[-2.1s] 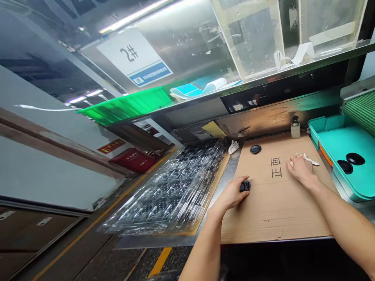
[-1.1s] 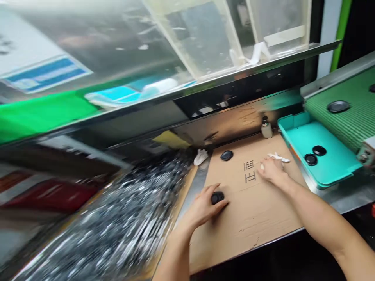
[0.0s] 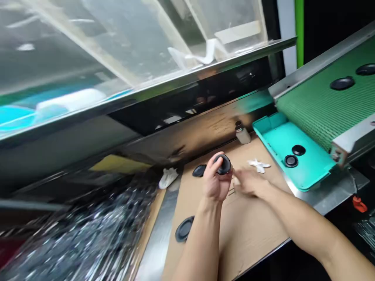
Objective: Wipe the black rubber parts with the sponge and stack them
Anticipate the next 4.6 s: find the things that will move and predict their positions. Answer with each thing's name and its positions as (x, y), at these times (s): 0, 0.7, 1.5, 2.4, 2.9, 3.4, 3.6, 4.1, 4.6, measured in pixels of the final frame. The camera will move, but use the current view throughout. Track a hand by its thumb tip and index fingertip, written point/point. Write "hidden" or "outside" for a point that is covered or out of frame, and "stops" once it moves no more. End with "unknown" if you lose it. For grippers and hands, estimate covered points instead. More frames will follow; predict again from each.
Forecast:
black oval rubber part: (221, 164) (228, 178) (234, 176) (237, 176) (236, 182) (232, 179) (229, 179) (221, 177) (238, 179)
cream half-round sponge: (236, 189) (221, 180) (225, 170) (232, 172) (224, 179) (223, 179) (224, 183) (227, 188) (239, 205)
small white cloth: (258, 165) (258, 165) (258, 165) (258, 165) (258, 165) (258, 165) (258, 165) (258, 165) (235, 165)
left hand: (227, 157)/(226, 154) (217, 175)/(223, 171) (221, 174)/(227, 170) (224, 172)/(231, 170) (225, 171)/(235, 169) (223, 173)/(231, 168) (223, 173)/(232, 167) (207, 178)/(215, 170) (222, 173)/(236, 174)
right hand: (236, 186)/(235, 178) (223, 187)/(221, 176) (231, 175)/(229, 162) (234, 176)/(233, 173) (230, 175)/(232, 166) (230, 176)/(233, 165) (230, 176)/(234, 165) (232, 174)/(239, 173) (236, 165)/(237, 166)

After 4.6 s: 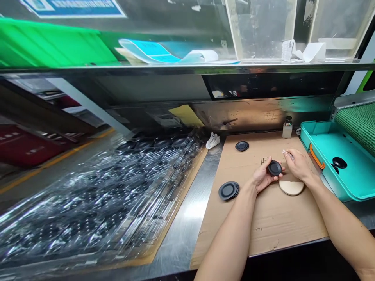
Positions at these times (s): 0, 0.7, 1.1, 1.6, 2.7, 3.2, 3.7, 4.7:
black oval rubber part: (274, 168) (274, 172) (274, 175) (268, 168) (275, 173) (275, 171) (265, 167) (274, 171)
small white cloth: (288, 154) hidden hidden (279, 161) hidden hidden (283, 157) (283, 165)
left hand: (270, 157)/(281, 162) (270, 156)/(277, 172) (270, 157)/(278, 175) (266, 160)/(275, 164) (272, 160)/(278, 174) (271, 160)/(279, 170) (263, 161)/(275, 162) (268, 161)/(279, 167)
right hand: (286, 154)/(283, 156) (277, 166)/(276, 169) (276, 166)/(276, 171) (278, 160)/(276, 163) (277, 166)/(278, 170) (277, 165)/(277, 169) (282, 157)/(280, 156) (279, 162)/(278, 164)

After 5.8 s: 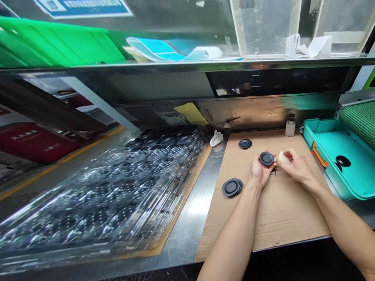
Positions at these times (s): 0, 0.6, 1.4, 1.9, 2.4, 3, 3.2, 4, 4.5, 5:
black oval rubber part: (267, 159) (273, 158) (273, 160) (274, 164) (271, 166) (276, 163) (271, 164) (276, 164) (268, 161) (264, 159)
cream half-round sponge: (284, 159) (273, 162) (280, 166) (283, 160) (278, 163) (288, 167) (281, 163) (286, 154) (277, 174) (290, 183)
small white cloth: hidden (305, 165) (305, 165) (305, 165) (305, 165) (305, 165) (305, 165) (305, 165) (305, 165) (290, 160)
left hand: (262, 154)/(268, 150) (269, 156)/(277, 152) (269, 157)/(277, 156) (268, 157)/(276, 156) (269, 157)/(277, 155) (271, 156)/(279, 157) (270, 156)/(277, 156) (268, 157)/(276, 156) (261, 154)/(271, 152) (258, 154)/(267, 151)
right hand: (279, 163)/(281, 157) (272, 165)/(270, 157) (277, 167)/(273, 162) (279, 162)/(277, 155) (277, 163)/(276, 157) (283, 167)/(279, 164) (279, 164)/(275, 159) (280, 158)/(280, 153) (271, 171)/(267, 168) (287, 160)/(285, 158)

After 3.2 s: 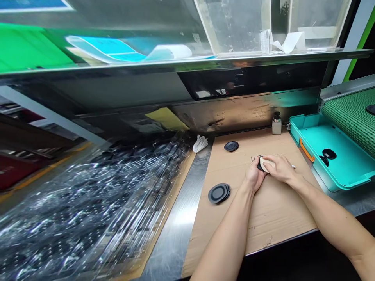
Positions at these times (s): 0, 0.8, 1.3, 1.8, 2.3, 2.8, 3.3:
black oval rubber part: (260, 165) (265, 164) (257, 162) (252, 160) (262, 162) (257, 162) (260, 159)
cream half-round sponge: (265, 164) (270, 154) (259, 176) (272, 184) stops
small white cloth: (288, 164) (288, 164) (288, 164) (275, 160) (263, 166) (277, 157) (279, 159)
left hand: (258, 156)/(265, 156) (256, 157)/(264, 156) (249, 156)/(259, 152) (245, 156)/(255, 152) (256, 157)/(263, 155) (251, 157)/(260, 155) (267, 160)/(256, 150)
right hand: (267, 164)/(263, 160) (268, 158)/(268, 152) (259, 172)/(256, 169) (276, 159)/(274, 157) (266, 168)/(263, 168) (277, 158)/(275, 157) (278, 159)/(277, 157)

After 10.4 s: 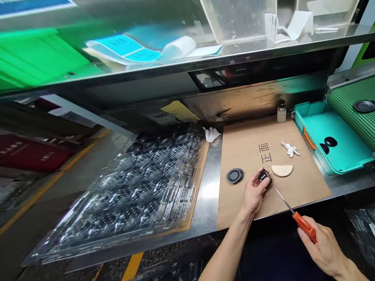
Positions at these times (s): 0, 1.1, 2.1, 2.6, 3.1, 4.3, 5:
black oval rubber part: (264, 178) (289, 236) (293, 251) (294, 253) (283, 229) stops
orange-handled screwdriver: (299, 220) (323, 273) (336, 280) (329, 263) (324, 247) (311, 250) (311, 250)
left hand: (268, 179)/(262, 168) (284, 227)/(291, 229) (300, 253)/(294, 236) (303, 262)/(294, 238) (289, 233)/(284, 221) (283, 222)/(282, 218) (282, 225)/(283, 223)
right hand: (302, 230)/(297, 220) outside outside unknown

